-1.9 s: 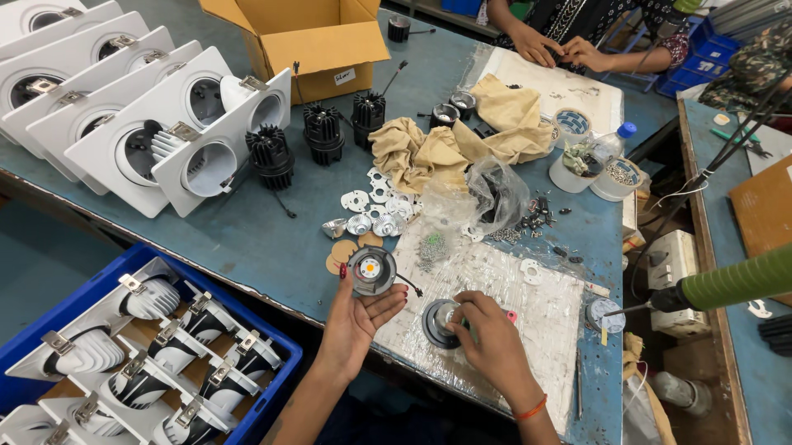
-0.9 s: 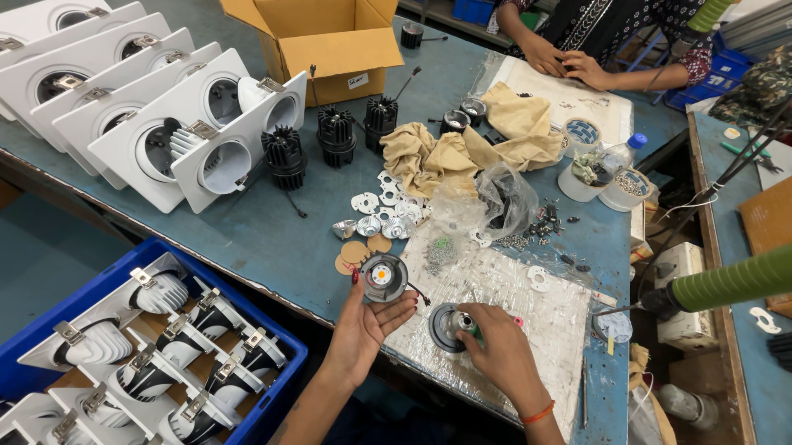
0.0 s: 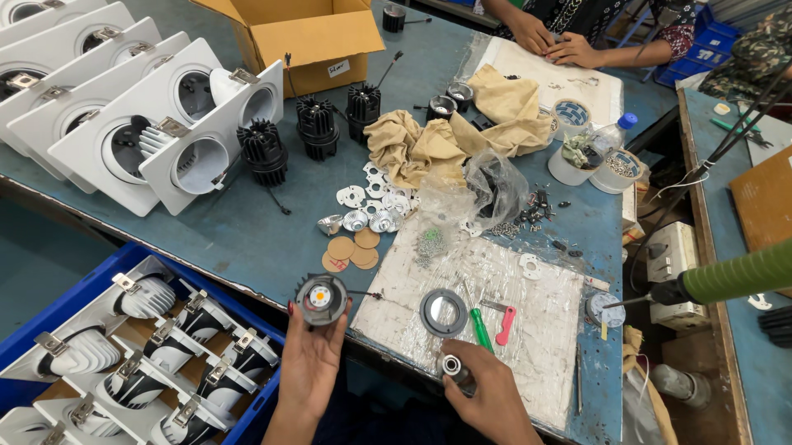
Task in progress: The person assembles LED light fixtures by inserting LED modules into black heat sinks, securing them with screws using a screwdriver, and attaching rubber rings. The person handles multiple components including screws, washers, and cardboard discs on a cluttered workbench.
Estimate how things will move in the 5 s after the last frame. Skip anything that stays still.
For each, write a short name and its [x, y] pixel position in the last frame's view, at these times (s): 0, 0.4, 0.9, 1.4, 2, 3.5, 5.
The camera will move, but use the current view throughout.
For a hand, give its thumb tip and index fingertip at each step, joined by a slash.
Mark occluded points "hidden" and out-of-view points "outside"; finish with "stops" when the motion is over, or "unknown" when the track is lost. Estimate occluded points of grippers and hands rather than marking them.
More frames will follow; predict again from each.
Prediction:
black finned heat sink with LED module: [322, 299] [324, 343] [420, 362] [462, 376] [461, 370] stops
silver reflector cup: [453, 367] [480, 351] [496, 347] [507, 369] [496, 367] [485, 378] [463, 359]
left hand: [293, 306]/[321, 289] [292, 340]/[314, 315] [429, 396]/[412, 336] [478, 411]/[450, 348] [474, 402]/[450, 343] [468, 400]/[452, 343] [468, 397]/[450, 338]
right hand: [449, 381]/[447, 345] [472, 359]/[478, 332] [487, 356]/[480, 328] [500, 380]/[500, 345] [492, 385]/[506, 352] [496, 402]/[480, 355] [471, 381]/[452, 338]

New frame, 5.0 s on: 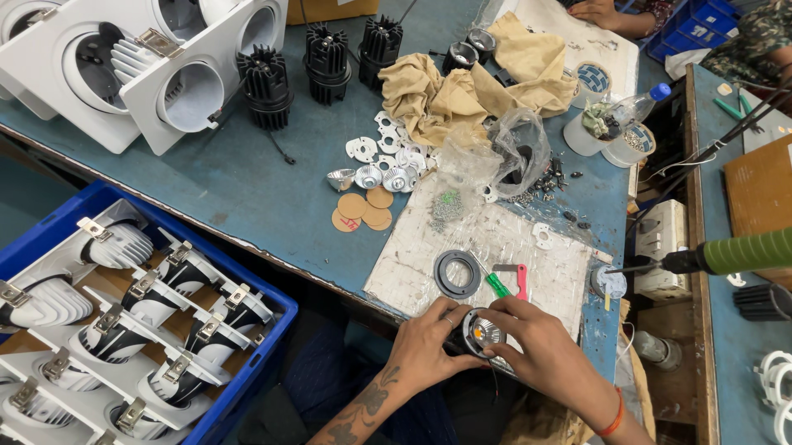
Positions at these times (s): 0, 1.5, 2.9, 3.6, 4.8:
black finned heat sink with LED module: [478, 335] [478, 333] [477, 336] [483, 359] [481, 323]
left hand: [487, 368]/[469, 308] [487, 366]/[470, 307] [486, 365]/[469, 309] [510, 387]/[480, 330] [447, 343]/[509, 312]
right hand: [493, 353]/[476, 309] [490, 347]/[480, 306] [492, 368]/[492, 310] [485, 377]/[515, 351] [532, 351]/[506, 295]

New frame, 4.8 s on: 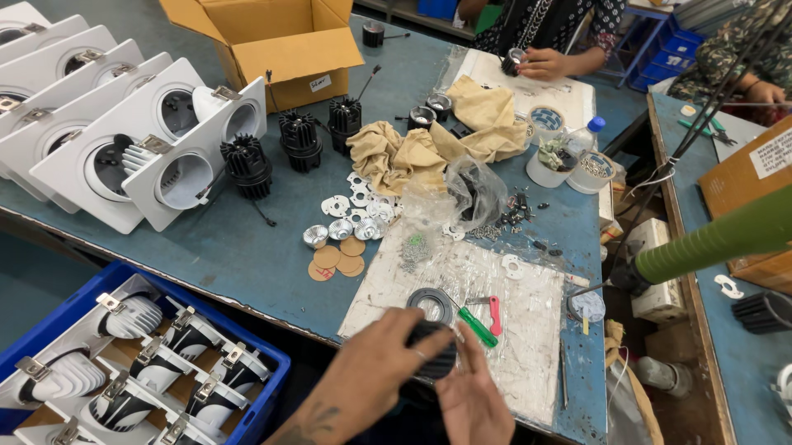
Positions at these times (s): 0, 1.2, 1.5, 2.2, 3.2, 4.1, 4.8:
black finned heat sink with LED module: [429, 350] [404, 355] [401, 360] [424, 358] stops
silver reflector cup: hidden [403, 368] [400, 376] [427, 369] [425, 356] [425, 373] [426, 365]
left hand: [395, 372]/[444, 334] [430, 377]/[414, 331] [427, 381]/[410, 337] [422, 358]/[428, 326] [419, 371]/[412, 319] [410, 383]/[419, 326] [412, 371]/[414, 322]
right hand: [482, 372]/[458, 321] [422, 381]/[435, 344] [415, 392]/[430, 349] [439, 355]/[441, 330] [442, 352]/[441, 324] [435, 372]/[438, 331] [433, 367]/[437, 331]

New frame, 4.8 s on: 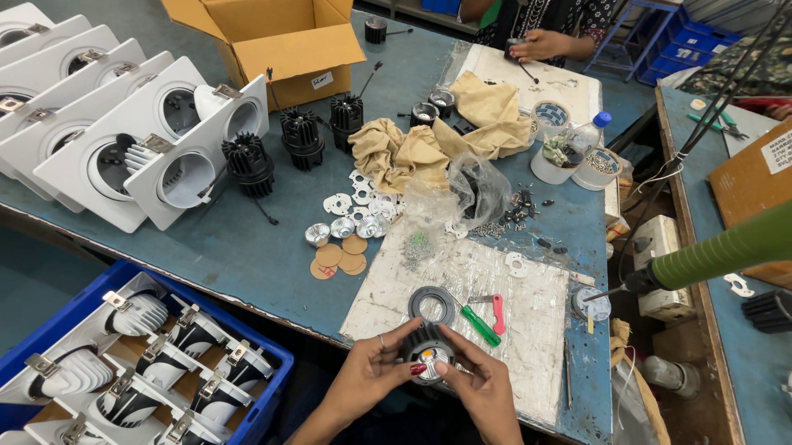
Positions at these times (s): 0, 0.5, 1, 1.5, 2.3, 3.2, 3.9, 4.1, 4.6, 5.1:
black finned heat sink with LED module: [428, 354] [422, 351] [419, 351] [405, 367] [420, 349] [424, 284] [441, 305] stops
silver reflector cup: [429, 363] [420, 362] [419, 355] [411, 370] hidden hidden hidden hidden hidden hidden
left hand: [415, 370]/[418, 320] [411, 359]/[416, 318] [410, 351]/[415, 314] [383, 373]/[399, 344] [405, 377]/[425, 318] [415, 311]/[442, 275] [419, 321]/[453, 301] [422, 323]/[457, 301] [425, 322]/[458, 297] [434, 320]/[436, 278]
right hand: [437, 366]/[441, 329] [426, 374]/[434, 323] [424, 369]/[431, 324] [422, 382]/[427, 340] [414, 381]/[438, 320] [432, 340]/[458, 292] [424, 330]/[457, 286] stops

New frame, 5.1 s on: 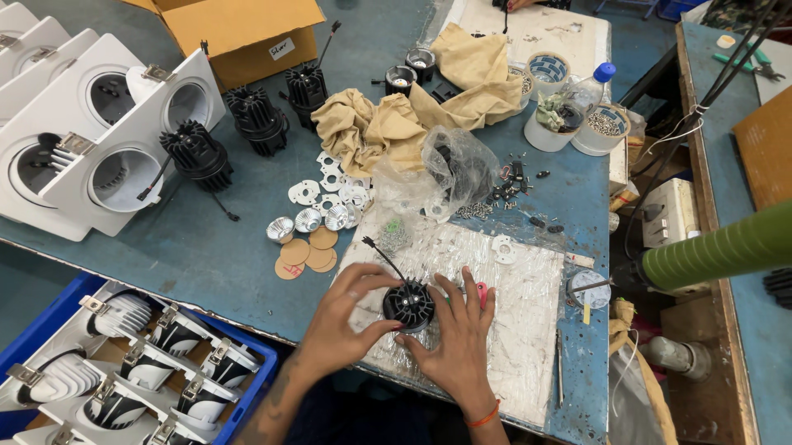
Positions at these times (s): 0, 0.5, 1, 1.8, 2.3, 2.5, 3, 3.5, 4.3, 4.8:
green-handled screwdriver: [450, 314] [450, 314] [450, 314] [450, 314] [459, 315] [464, 318] stops
left hand: [398, 330]/[398, 283] [411, 333]/[391, 263] [417, 331]/[386, 256] [403, 338]/[406, 277] [369, 315]/[360, 271] [345, 276]/[346, 263] [367, 262]/[368, 254] [360, 268]/[374, 258] [377, 267]/[374, 260] [367, 269]/[365, 263]
right hand: [395, 339]/[431, 287] [450, 329]/[450, 301] [424, 335]/[443, 294] [429, 340]/[434, 299] [470, 324]/[468, 308] [468, 321]/[468, 309] stops

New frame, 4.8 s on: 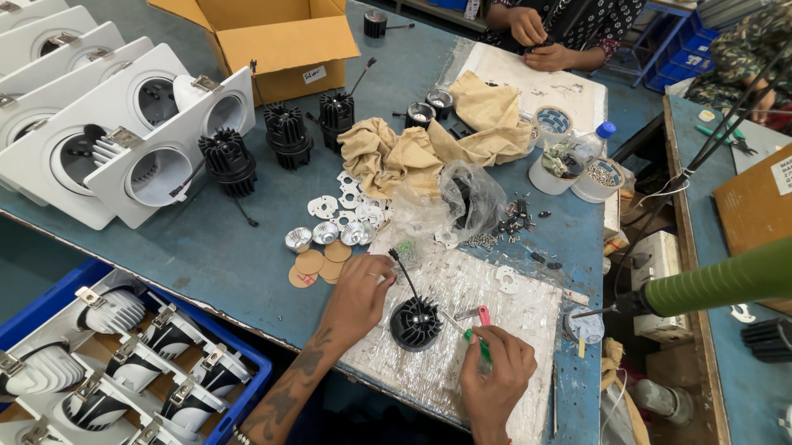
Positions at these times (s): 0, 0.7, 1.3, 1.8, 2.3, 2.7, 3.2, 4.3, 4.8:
green-handled screwdriver: [476, 341] [491, 339] [466, 384] [494, 407] [471, 416] [476, 388] [554, 418] [538, 381] [535, 381]
left hand: [388, 283]/[387, 277] [377, 339]/[387, 354] [397, 350]/[402, 368] [416, 365]/[421, 387] [432, 375]/[436, 389] [433, 378]/[441, 366] [412, 375]/[421, 365] [384, 272]/[387, 266] [373, 288]/[369, 285]
right hand: [474, 340]/[475, 331] [489, 348]/[495, 336] [480, 396]/[472, 382] [511, 400]/[523, 382] [443, 392]/[441, 380] [457, 372]/[457, 369] [561, 394]/[565, 369] [522, 378]/[530, 355] [520, 380]/[532, 358]

